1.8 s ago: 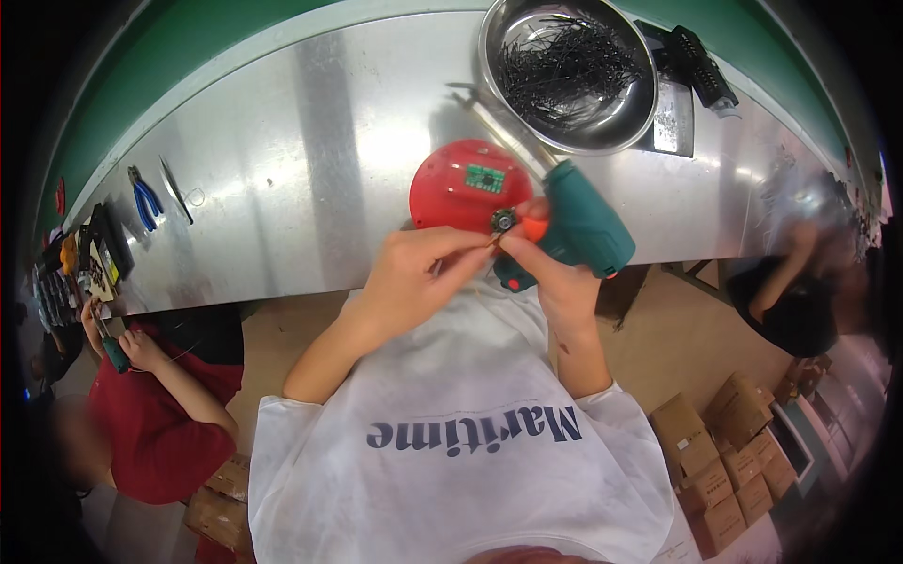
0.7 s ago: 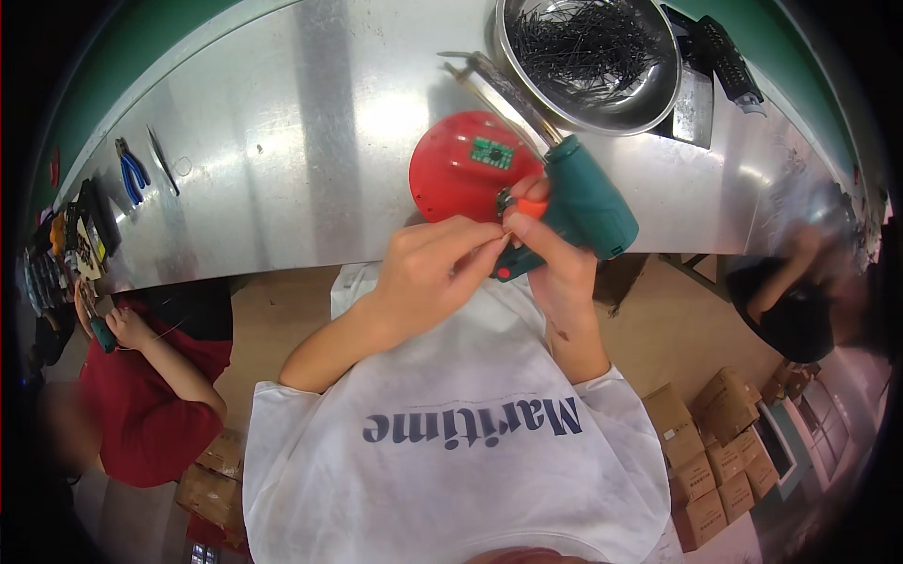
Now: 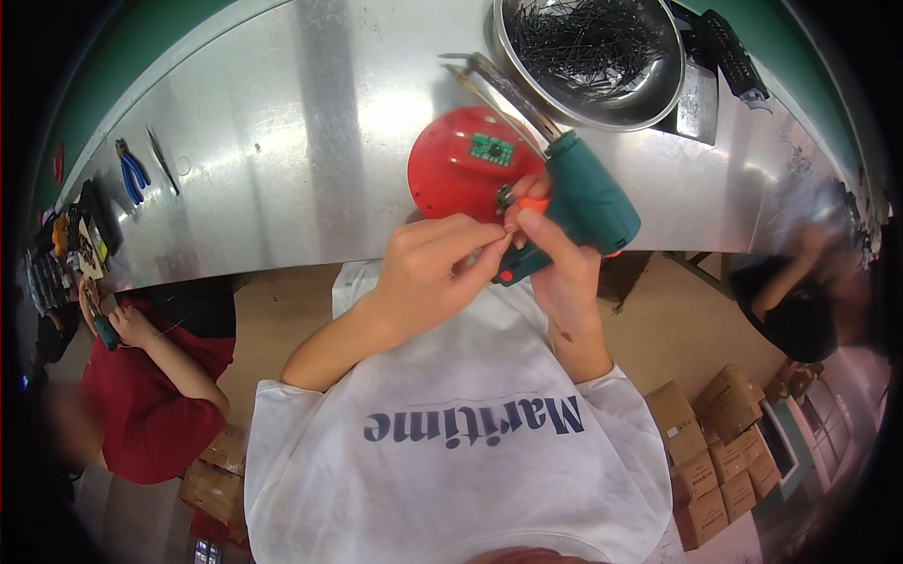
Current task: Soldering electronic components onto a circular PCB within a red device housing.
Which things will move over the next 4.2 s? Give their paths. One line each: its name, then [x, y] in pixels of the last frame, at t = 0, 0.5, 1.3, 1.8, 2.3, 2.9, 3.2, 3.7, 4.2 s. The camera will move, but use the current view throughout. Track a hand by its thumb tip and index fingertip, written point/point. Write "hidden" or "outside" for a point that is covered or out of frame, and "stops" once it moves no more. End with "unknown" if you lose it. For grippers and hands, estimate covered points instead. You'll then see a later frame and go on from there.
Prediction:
teal soldering gun: [586, 190] [601, 210] [623, 270] [621, 274] [616, 282] [645, 262] [646, 255] [649, 252] [658, 244]
round red housing with circuit board: [473, 166] [473, 166] [484, 165] [485, 164] [487, 163] [490, 159] [493, 158] [506, 155] outside
left hand: [496, 244]/[498, 235] [489, 239]/[498, 227] [482, 182]/[478, 176] [481, 181]/[478, 179] [481, 179]/[478, 176] [479, 179]/[477, 177] [479, 180]/[477, 179] [468, 178]/[478, 145] [313, 7]/outside
right hand: [522, 221]/[536, 186] [521, 228]/[547, 193] [576, 285]/[584, 266] [576, 287]/[583, 272] [572, 289]/[582, 272] [611, 275]/[603, 251] [615, 267]/[605, 241] [619, 263]/[607, 238] [634, 248]/[622, 237]

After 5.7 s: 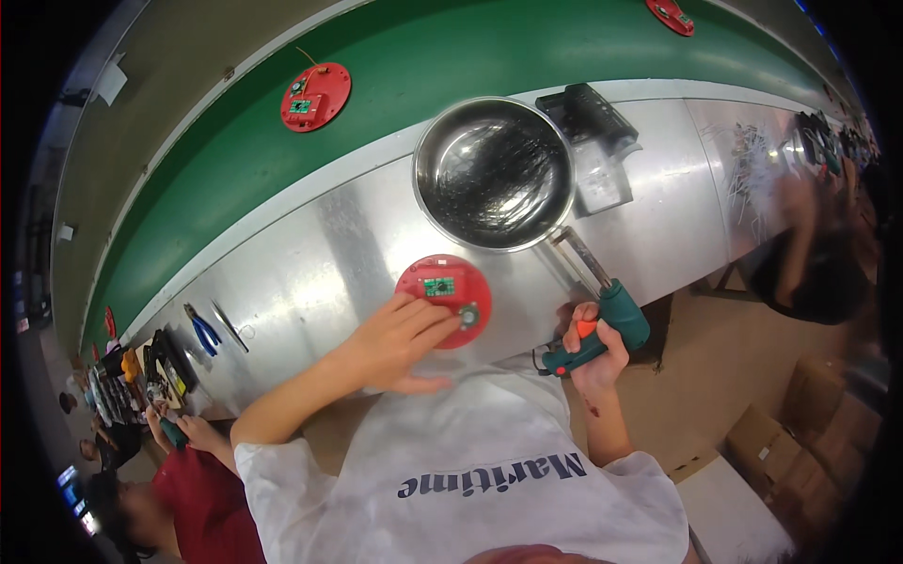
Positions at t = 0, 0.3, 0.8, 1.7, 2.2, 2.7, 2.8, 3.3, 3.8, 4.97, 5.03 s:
teal soldering gun: [621, 310] [620, 309] [622, 311] [540, 300] [567, 296] [528, 315] [526, 315] [527, 301] [524, 300] [592, 347] [591, 346]
left hand: [446, 362]/[455, 324] [500, 209]/[505, 185] [496, 228]/[503, 216] [466, 394]/[469, 393] [459, 344]/[460, 336] [465, 363]/[466, 351] [469, 363]/[468, 351] [468, 355]/[468, 348] [465, 353]/[465, 343] [449, 322]/[447, 317] [449, 322]/[447, 317]
right hand: [603, 323]/[589, 316] [603, 322]/[587, 315] [605, 325]/[587, 317] [501, 357]/[503, 316] [515, 339]/[527, 302] [480, 350]/[486, 309] [480, 350]/[486, 311] [487, 337]/[493, 310] [482, 337]/[487, 310] [558, 372]/[557, 348] [558, 371]/[557, 350]

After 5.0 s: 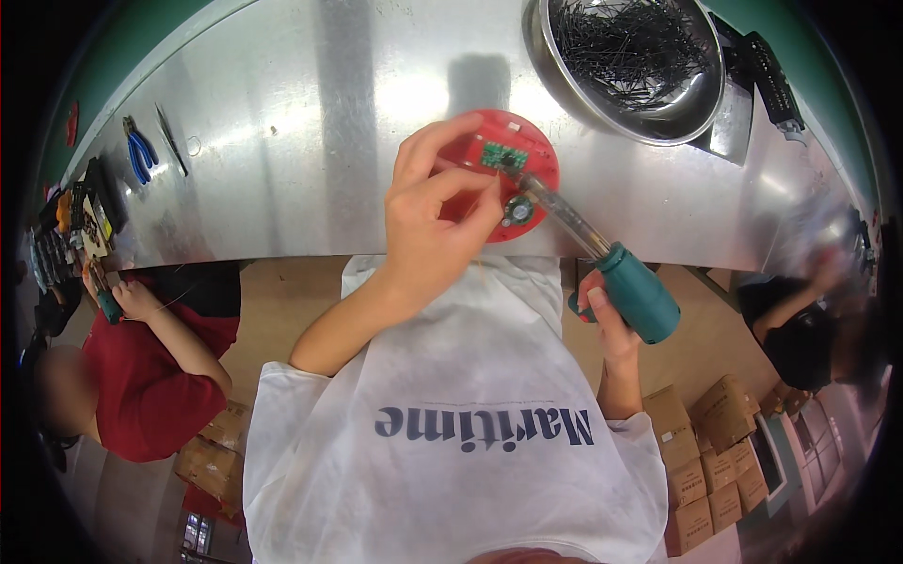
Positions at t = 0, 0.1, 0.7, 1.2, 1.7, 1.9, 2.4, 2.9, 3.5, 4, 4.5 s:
teal soldering gun: [632, 285] [632, 284] [628, 290] [645, 290] [653, 265] [657, 263] [656, 262] [676, 257] [669, 267] [672, 264] [673, 260]
round red housing with circuit board: [495, 175] [494, 174] [496, 173] [494, 176] [491, 176] [491, 179] [468, 173] outside stops
round red housing with circuit board: [72, 123] [72, 123] [72, 123] [72, 123] [72, 123] [72, 123] [72, 123] [72, 123] hidden [511, 177] [499, 170]
left hand: [493, 187]/[495, 179] [493, 188]/[495, 180] [492, 186]/[493, 181] [492, 187]/[492, 181] [487, 187]/[485, 182] [489, 190]/[486, 184] [449, 158]/[471, 99] [130, 50]/[117, 62] [122, 41]/[116, 47] [491, 178]/[527, 133] [622, 35]/[609, 22]
right hand: [585, 295]/[592, 267] [585, 293]/[591, 269] [580, 295]/[589, 280] [602, 296]/[602, 269] [621, 278]/[613, 247] [625, 277]/[615, 248] [630, 269]/[620, 247] [655, 261]/[642, 245] [654, 276]/[638, 255] [658, 268]/[640, 247] [657, 265]/[638, 245]

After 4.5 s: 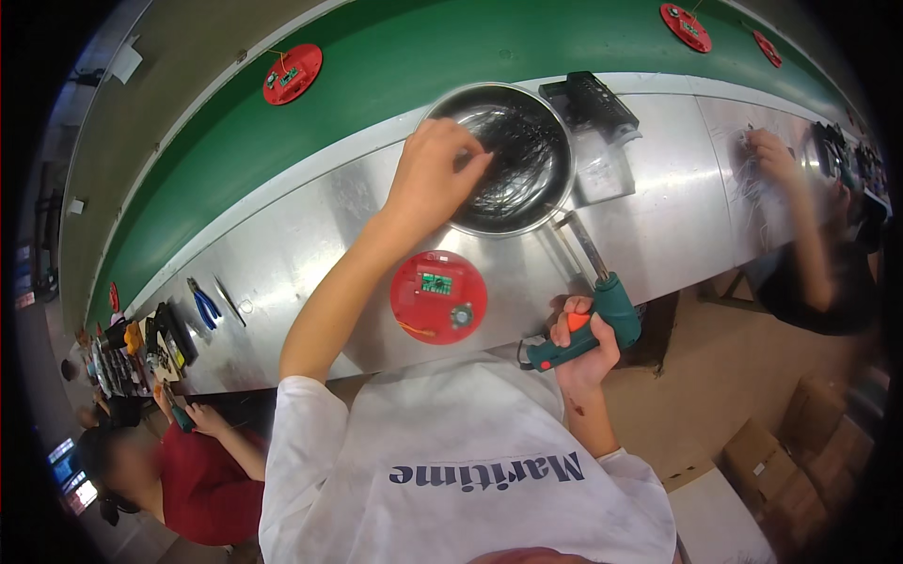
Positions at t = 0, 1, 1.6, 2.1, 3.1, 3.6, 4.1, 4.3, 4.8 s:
teal soldering gun: [614, 307] [544, 294] [553, 294] [534, 292] [519, 289] [522, 294] [528, 299] [533, 297] [535, 291]
thin black wire sleeve: hidden [475, 345] [484, 328] [473, 322] hidden hidden hidden hidden hidden
left hand: [484, 160]/[474, 155] [460, 360]/[455, 355] [424, 343]/[419, 334] [447, 333]/[454, 322] [444, 331]/[449, 321] [456, 336]/[461, 325] [472, 350]/[471, 330] [469, 340]/[471, 326] [465, 335]/[467, 324]
right hand: [599, 318]/[579, 309] [493, 334]/[504, 304] [497, 326]/[512, 296] [485, 327]/[496, 292] [472, 319]/[482, 289] [475, 321]/[483, 290] [480, 325]/[487, 295] stops

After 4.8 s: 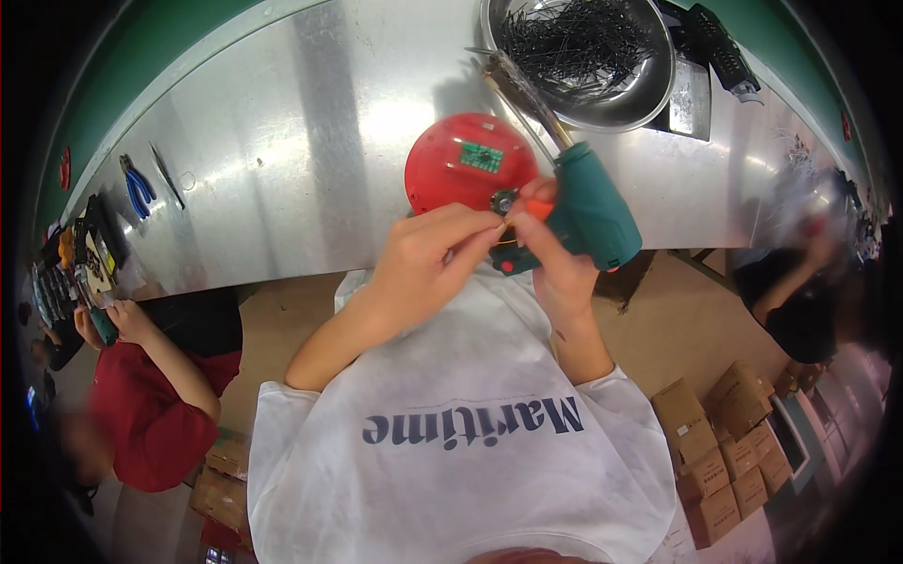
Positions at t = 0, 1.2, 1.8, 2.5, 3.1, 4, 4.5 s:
teal soldering gun: [593, 203] [589, 205] [632, 241] [615, 274] [609, 281] [640, 248] [644, 247]
left hand: [487, 235]/[494, 222] [489, 239]/[495, 228] [471, 187]/[471, 178] [472, 183]/[471, 178] [470, 182]/[470, 176] [467, 183]/[466, 179] [440, 171]/[460, 121]
right hand: [518, 221]/[540, 193] [514, 230]/[538, 195] [581, 246]/[581, 228] [570, 286]/[579, 266] [573, 280]/[579, 265] [609, 262]/[600, 238] [617, 259]/[609, 239]

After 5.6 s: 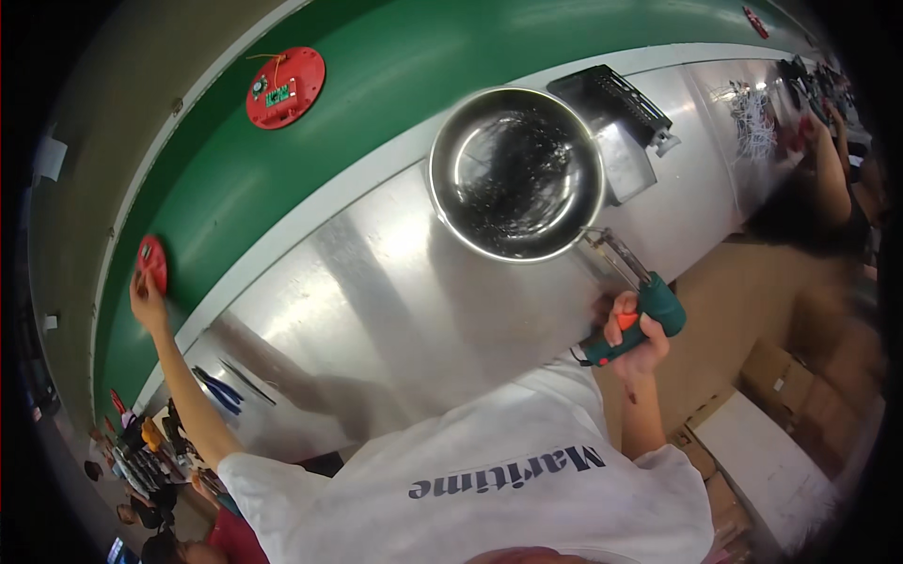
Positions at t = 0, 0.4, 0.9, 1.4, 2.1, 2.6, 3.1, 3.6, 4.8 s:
teal soldering gun: [657, 302] [656, 298] [655, 298] [654, 295] [621, 303] [610, 301] [623, 294] [582, 307] [584, 309]
round red housing with circuit board: [151, 266] [461, 321] [487, 323] stops
thin black wire sleeve: hidden hidden hidden hidden hidden [549, 366] [538, 359] [527, 352] hidden
left hand: [149, 278]/[141, 277] [430, 327]/[447, 292] [511, 174]/[490, 165] [507, 164]/[494, 159] [521, 369]/[529, 369] [531, 377]/[532, 378] [501, 329]/[498, 325] [518, 366]/[514, 359] [526, 368]/[526, 358]
right hand: [647, 319]/[628, 304] [643, 318]/[626, 307] [644, 314]/[622, 304] [642, 309]/[623, 303] [585, 341]/[581, 311] [564, 344]/[572, 309] [575, 333]/[584, 294] [539, 349]/[543, 315] [538, 353]/[543, 323]

